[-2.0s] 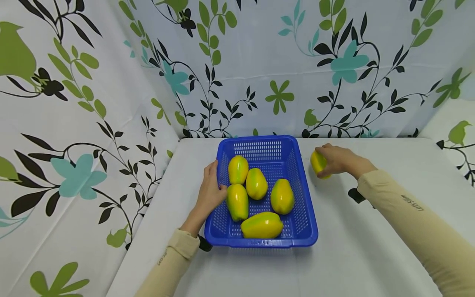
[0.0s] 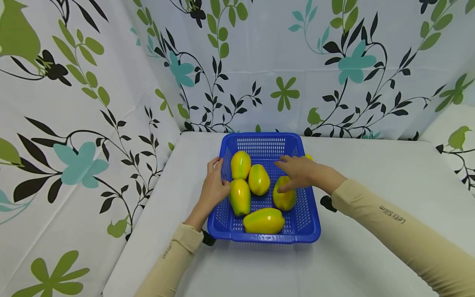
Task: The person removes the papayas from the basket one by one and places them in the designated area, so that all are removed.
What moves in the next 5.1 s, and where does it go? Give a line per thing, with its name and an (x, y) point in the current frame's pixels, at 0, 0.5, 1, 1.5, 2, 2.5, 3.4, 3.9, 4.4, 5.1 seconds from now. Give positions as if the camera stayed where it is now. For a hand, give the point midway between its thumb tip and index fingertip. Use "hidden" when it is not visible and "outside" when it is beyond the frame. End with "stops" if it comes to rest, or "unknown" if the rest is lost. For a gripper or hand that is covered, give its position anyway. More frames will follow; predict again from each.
yellow-green papaya: (284, 194) (284, 195) (284, 194) (283, 190) (288, 168) (311, 158) (325, 171) (325, 175) (326, 176) (329, 174)
right hand: (272, 176) (272, 192) (272, 192) (271, 188) (277, 164) (299, 154) (312, 168) (312, 173) (311, 169) (289, 150)

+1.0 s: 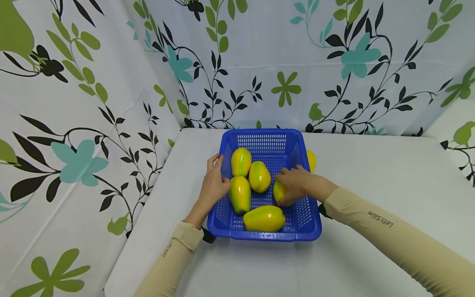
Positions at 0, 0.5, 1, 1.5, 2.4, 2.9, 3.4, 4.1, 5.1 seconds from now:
yellow-green papaya: (284, 191) (283, 188) (288, 165) (312, 156) (327, 168) (326, 173) (328, 174) stops
right hand: (272, 189) (271, 185) (278, 161) (300, 152) (313, 165) (313, 170) (312, 166) (290, 147) (250, 168)

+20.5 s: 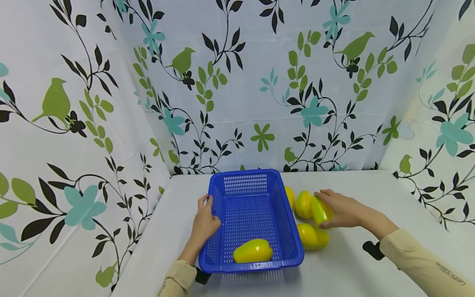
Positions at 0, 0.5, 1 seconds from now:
yellow-green papaya: (321, 211) (334, 224) (335, 229)
right hand: (311, 209) (325, 223) (325, 225)

